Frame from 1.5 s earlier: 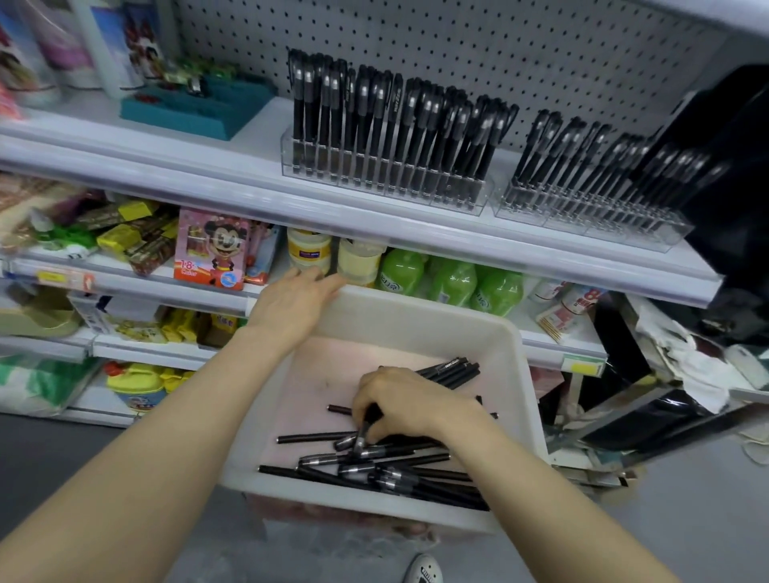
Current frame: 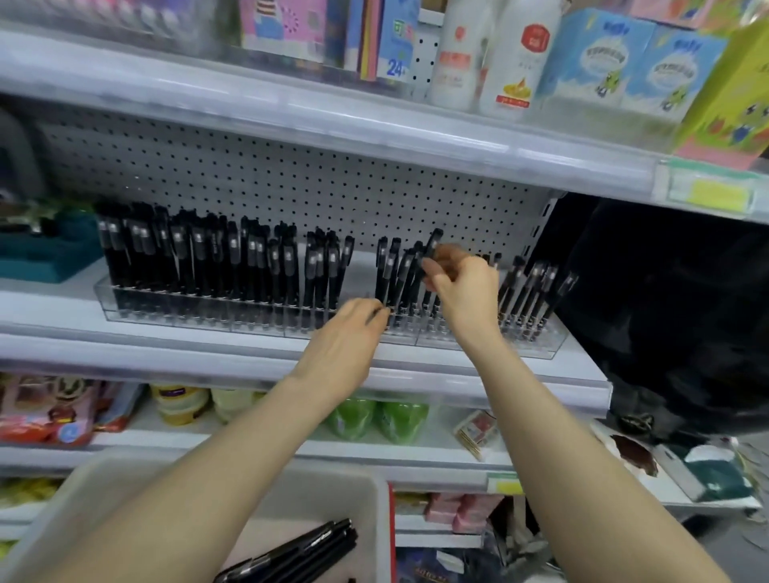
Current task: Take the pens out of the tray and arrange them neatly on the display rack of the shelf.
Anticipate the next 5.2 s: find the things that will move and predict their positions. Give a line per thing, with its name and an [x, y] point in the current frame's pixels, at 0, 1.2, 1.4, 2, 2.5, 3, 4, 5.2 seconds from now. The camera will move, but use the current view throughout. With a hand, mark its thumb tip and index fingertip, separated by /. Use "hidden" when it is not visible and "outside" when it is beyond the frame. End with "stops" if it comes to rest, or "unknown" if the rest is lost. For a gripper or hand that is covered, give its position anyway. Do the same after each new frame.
black gel pen: hidden [252, 567] [249, 569] [257, 542] [462, 306] [429, 270] hidden hidden
black gel pen: hidden hidden hidden [250, 582] [250, 582] [250, 582] [250, 582] [346, 424]
left hand: [355, 347]/[382, 305] [233, 490]/[251, 447] [235, 490]/[251, 448] [229, 475]/[253, 450] [363, 348]/[380, 307] [352, 339]/[385, 294] [228, 492]/[243, 453] [308, 443]/[310, 445]
right hand: [424, 258]/[426, 255] [304, 535]/[278, 529] [274, 570]/[269, 551] [268, 548]/[264, 537] [474, 295]/[474, 301] [432, 265]/[432, 267] [307, 464]/[300, 454] [354, 424]/[367, 404]

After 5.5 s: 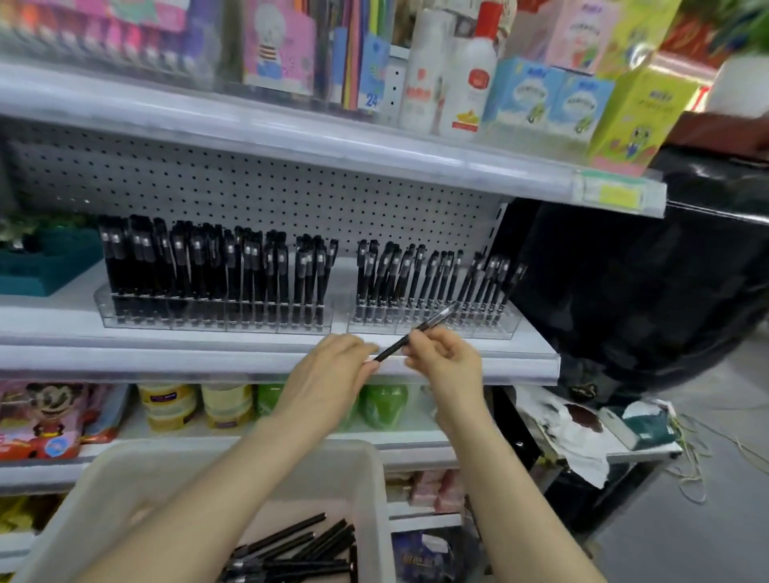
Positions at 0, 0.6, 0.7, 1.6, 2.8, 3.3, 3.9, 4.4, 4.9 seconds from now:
black gel pen: [416, 333] [415, 275] [413, 274] hidden hidden hidden hidden hidden hidden
black gel pen: hidden hidden hidden [262, 544] [372, 381] [466, 270] [425, 277] hidden hidden
left hand: [377, 358]/[379, 341] [353, 335]/[372, 295] [353, 336]/[372, 295] [222, 464]/[233, 435] [288, 393]/[300, 382] [367, 329]/[383, 291] [361, 335]/[382, 295] [302, 391]/[306, 357] [232, 486]/[237, 435]
right hand: [413, 335]/[411, 339] [417, 278]/[417, 281] [413, 283]/[413, 288] [291, 462]/[282, 456] [372, 371]/[368, 372] [467, 266]/[467, 275] [422, 284]/[423, 284] [405, 331]/[410, 302] [295, 483]/[280, 479]

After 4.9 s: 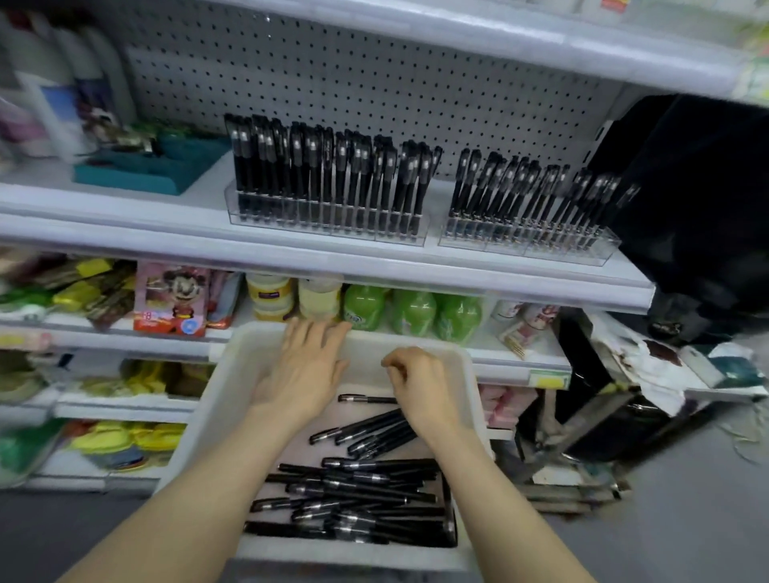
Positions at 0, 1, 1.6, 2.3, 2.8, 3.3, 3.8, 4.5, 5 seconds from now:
black gel pen: [375, 399] [446, 301] [560, 188] [524, 191] hidden hidden hidden hidden hidden
black gel pen: hidden [357, 425] [357, 425] [357, 425] [357, 425] [357, 425] [347, 433] [363, 426] [364, 387]
left hand: [341, 366]/[343, 326] [362, 309]/[372, 290] [458, 245]/[480, 208] [452, 249]/[484, 205] [457, 251]/[479, 214] [336, 359]/[344, 329] [329, 368]/[346, 331] [353, 330]/[344, 334] [339, 307]/[340, 314]
right hand: [394, 369]/[381, 364] [454, 292]/[457, 291] [580, 178]/[582, 183] [534, 191]/[533, 196] [532, 210]/[538, 197] [402, 345]/[395, 341] [365, 435]/[359, 420] [393, 426]/[387, 409] [396, 387]/[382, 381]

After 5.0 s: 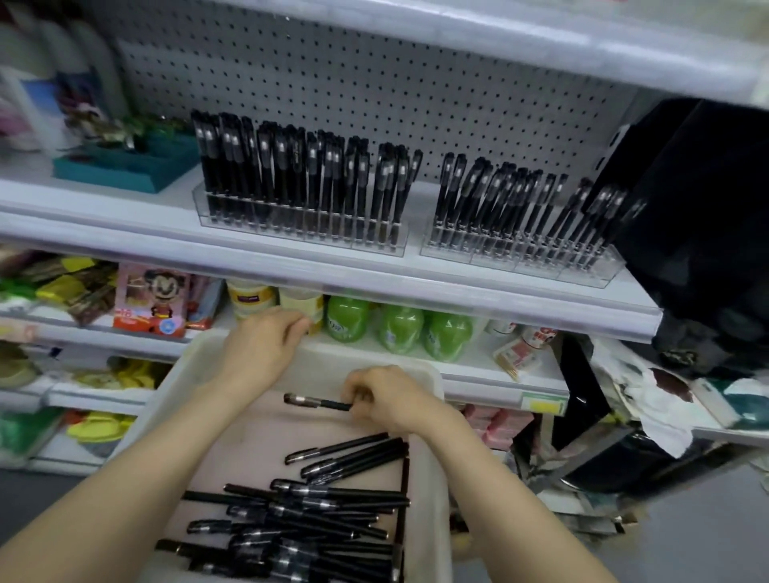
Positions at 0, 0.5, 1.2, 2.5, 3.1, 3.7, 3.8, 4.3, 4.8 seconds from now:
black gel pen: [330, 404] [499, 247] [528, 209] hidden hidden hidden hidden hidden hidden
black gel pen: [338, 447] [338, 447] hidden [323, 451] [352, 394] [542, 249] [558, 231] [547, 211] hidden
left hand: [303, 319]/[307, 325] [432, 267]/[447, 241] [442, 272]/[480, 231] [282, 393]/[301, 347] [291, 361]/[305, 343] [464, 256]/[480, 222] [467, 253]/[481, 221] [466, 258]/[482, 225] [446, 280]/[465, 247]
right hand: [359, 408]/[345, 400] [504, 243]/[497, 251] [531, 218]/[529, 224] [337, 450]/[330, 434] [347, 394]/[344, 388] [552, 233]/[555, 230] [566, 219]/[570, 219] [548, 211]/[547, 214] [544, 227]/[545, 224]

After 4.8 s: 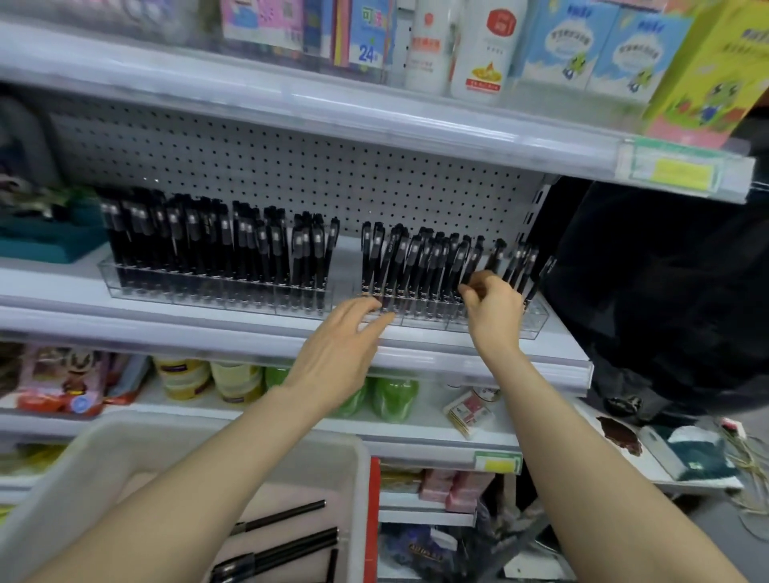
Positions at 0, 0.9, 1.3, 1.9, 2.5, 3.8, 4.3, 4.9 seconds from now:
black gel pen: [276, 517] [276, 517] [276, 514] [337, 405] [508, 274] hidden hidden hidden
black gel pen: hidden hidden hidden [290, 537] [290, 537] [290, 537] [290, 537] [294, 502]
left hand: [370, 345]/[388, 310] [211, 468]/[232, 428] [207, 464]/[230, 427] [245, 404]/[267, 388] [391, 322]/[408, 286] [245, 446]/[260, 415] [202, 486]/[245, 425] [196, 484]/[248, 427]
right hand: [468, 286]/[470, 282] [272, 521]/[267, 484] [265, 536]/[259, 521] [323, 403]/[324, 402] [520, 268]/[516, 273] [418, 339]/[431, 308] [280, 528]/[265, 523] [256, 534]/[258, 527]

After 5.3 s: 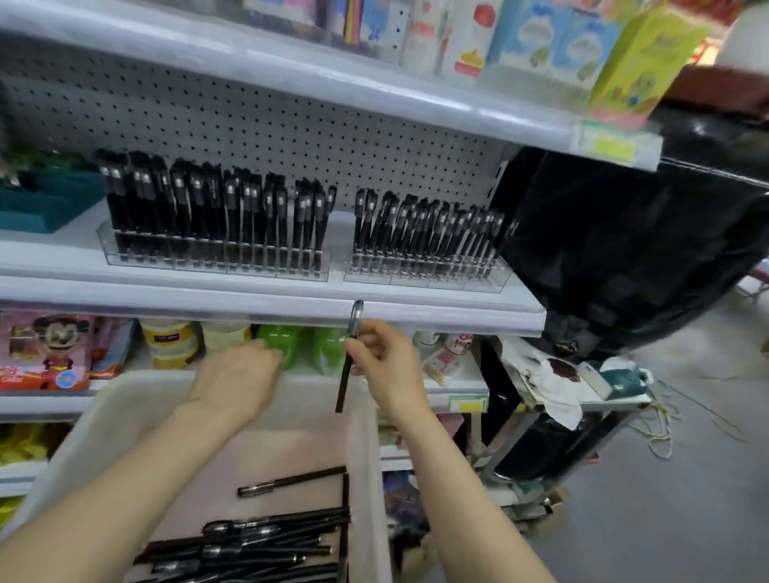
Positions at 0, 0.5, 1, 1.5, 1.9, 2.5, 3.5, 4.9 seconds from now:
black gel pen: [348, 356] [475, 259] [468, 226] [458, 238] hidden hidden hidden hidden
pile of black gel pens: [252, 548] [252, 548] [252, 548] [252, 548] [252, 548] [278, 546] [281, 455] [257, 532]
left hand: [277, 361]/[280, 359] [421, 284]/[430, 247] [420, 291]/[418, 257] [420, 289]/[424, 253] [288, 372]/[295, 341] [219, 428]/[231, 376] [203, 408]/[229, 372] [205, 401]/[231, 371]
right hand: [349, 341]/[352, 332] [496, 241]/[495, 242] [487, 209]/[485, 207] [469, 236]/[468, 237] [422, 303]/[427, 283] [263, 530]/[278, 516] [251, 510]/[261, 480] [248, 539]/[251, 512]

